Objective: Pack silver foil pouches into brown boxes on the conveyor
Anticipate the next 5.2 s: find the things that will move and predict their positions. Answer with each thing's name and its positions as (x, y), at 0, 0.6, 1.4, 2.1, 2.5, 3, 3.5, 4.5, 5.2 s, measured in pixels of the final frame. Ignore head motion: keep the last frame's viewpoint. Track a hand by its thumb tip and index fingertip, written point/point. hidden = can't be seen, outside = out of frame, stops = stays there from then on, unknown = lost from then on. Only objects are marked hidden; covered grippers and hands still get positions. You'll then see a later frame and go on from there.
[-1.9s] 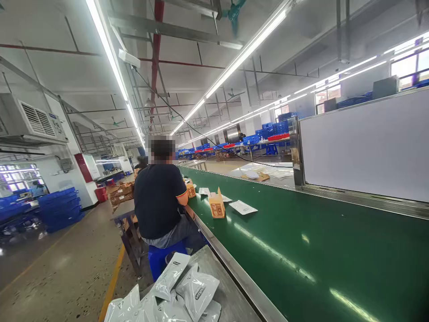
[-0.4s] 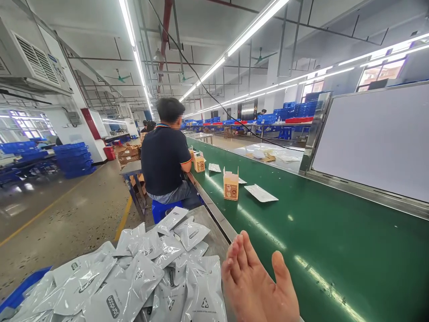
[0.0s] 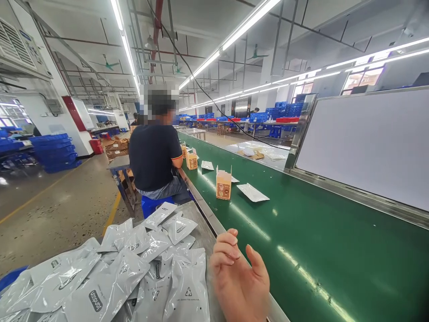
brown printed box: (224, 185) (224, 185) (259, 181) (328, 221) (335, 237) hidden hidden hidden hidden
silver foil pouch: (253, 192) (253, 192) (286, 192) hidden hidden hidden hidden hidden hidden
brown printed box: (192, 160) (192, 160) (192, 160) (192, 160) (192, 160) (192, 160) (192, 160) (258, 208) (301, 235)
silver foil pouch: (234, 179) (234, 179) (234, 179) (234, 179) (234, 179) (234, 179) (234, 179) (312, 207) hidden
right hand: (249, 248)/(238, 236) (289, 259)/(277, 269) (289, 208)/(293, 203) (296, 283)/(274, 247) (284, 294)/(279, 265) unknown

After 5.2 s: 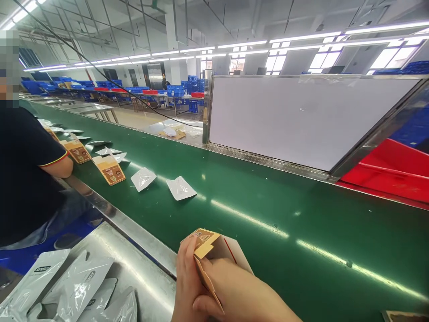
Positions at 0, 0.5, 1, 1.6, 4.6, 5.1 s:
brown printed box: (110, 168) (110, 168) (110, 168) (133, 173) hidden hidden
silver foil pouch: (181, 188) (181, 188) (181, 188) (200, 194) hidden hidden
brown printed box: (78, 151) (78, 151) (78, 151) (78, 151) (78, 151) (119, 177)
silver foil pouch: (143, 179) (143, 179) (143, 179) (143, 179) (214, 218) (211, 215)
left hand: (206, 267)/(192, 239) (146, 247)/(134, 230) (123, 196)/(89, 190) (146, 195)/(132, 180) unknown

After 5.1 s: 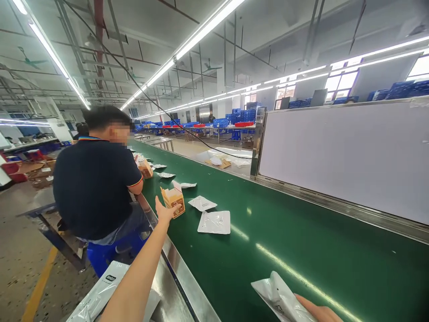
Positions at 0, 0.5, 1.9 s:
brown printed box: (173, 201) (223, 248) hidden
left hand: (178, 207)/(158, 199) (220, 259)/(207, 233) unknown

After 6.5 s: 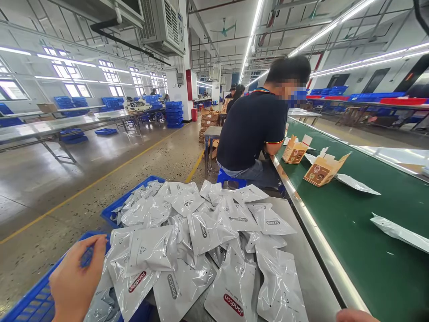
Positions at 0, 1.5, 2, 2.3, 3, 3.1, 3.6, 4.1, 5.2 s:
brown printed box: (324, 170) (324, 170) (324, 170) (324, 170) (324, 170) (324, 170) (324, 170) outside hidden
left hand: (102, 240)/(104, 241) (122, 228)/(129, 222) unknown

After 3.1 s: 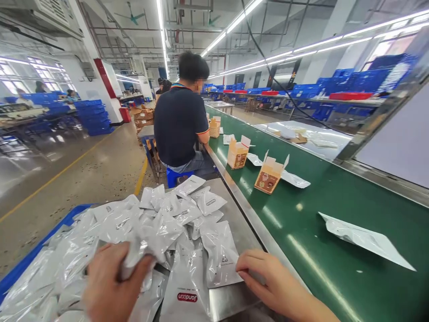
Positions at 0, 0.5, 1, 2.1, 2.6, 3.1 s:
brown printed box: (269, 175) (269, 175) (288, 188) (359, 253) outside hidden
silver foil pouch: (363, 240) (363, 240) (416, 268) hidden hidden hidden
brown printed box: (238, 153) (238, 153) (238, 153) (238, 153) (238, 153) (263, 190)
left hand: (143, 254)/(134, 251) (223, 223)/(219, 203) (298, 197)/(284, 172) (348, 270)/(332, 223) (312, 223)/(287, 199) (283, 201)/(262, 183)
right hand: (244, 270)/(241, 280) (399, 270)/(385, 254) (420, 288)/(407, 285) (358, 279)/(353, 245) outside unknown

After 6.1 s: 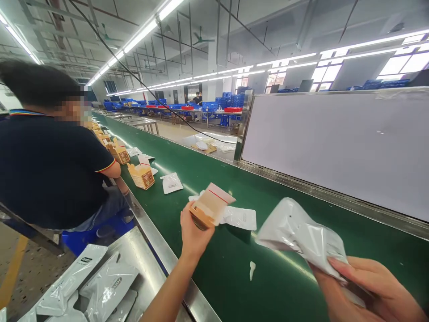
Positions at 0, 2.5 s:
brown printed box: (141, 175) (229, 238)
silver foil pouch: (239, 217) (298, 245)
left hand: (207, 221)/(193, 203) (212, 250)/(206, 223)
right hand: (311, 261)/(325, 273) (314, 266)/(318, 258)

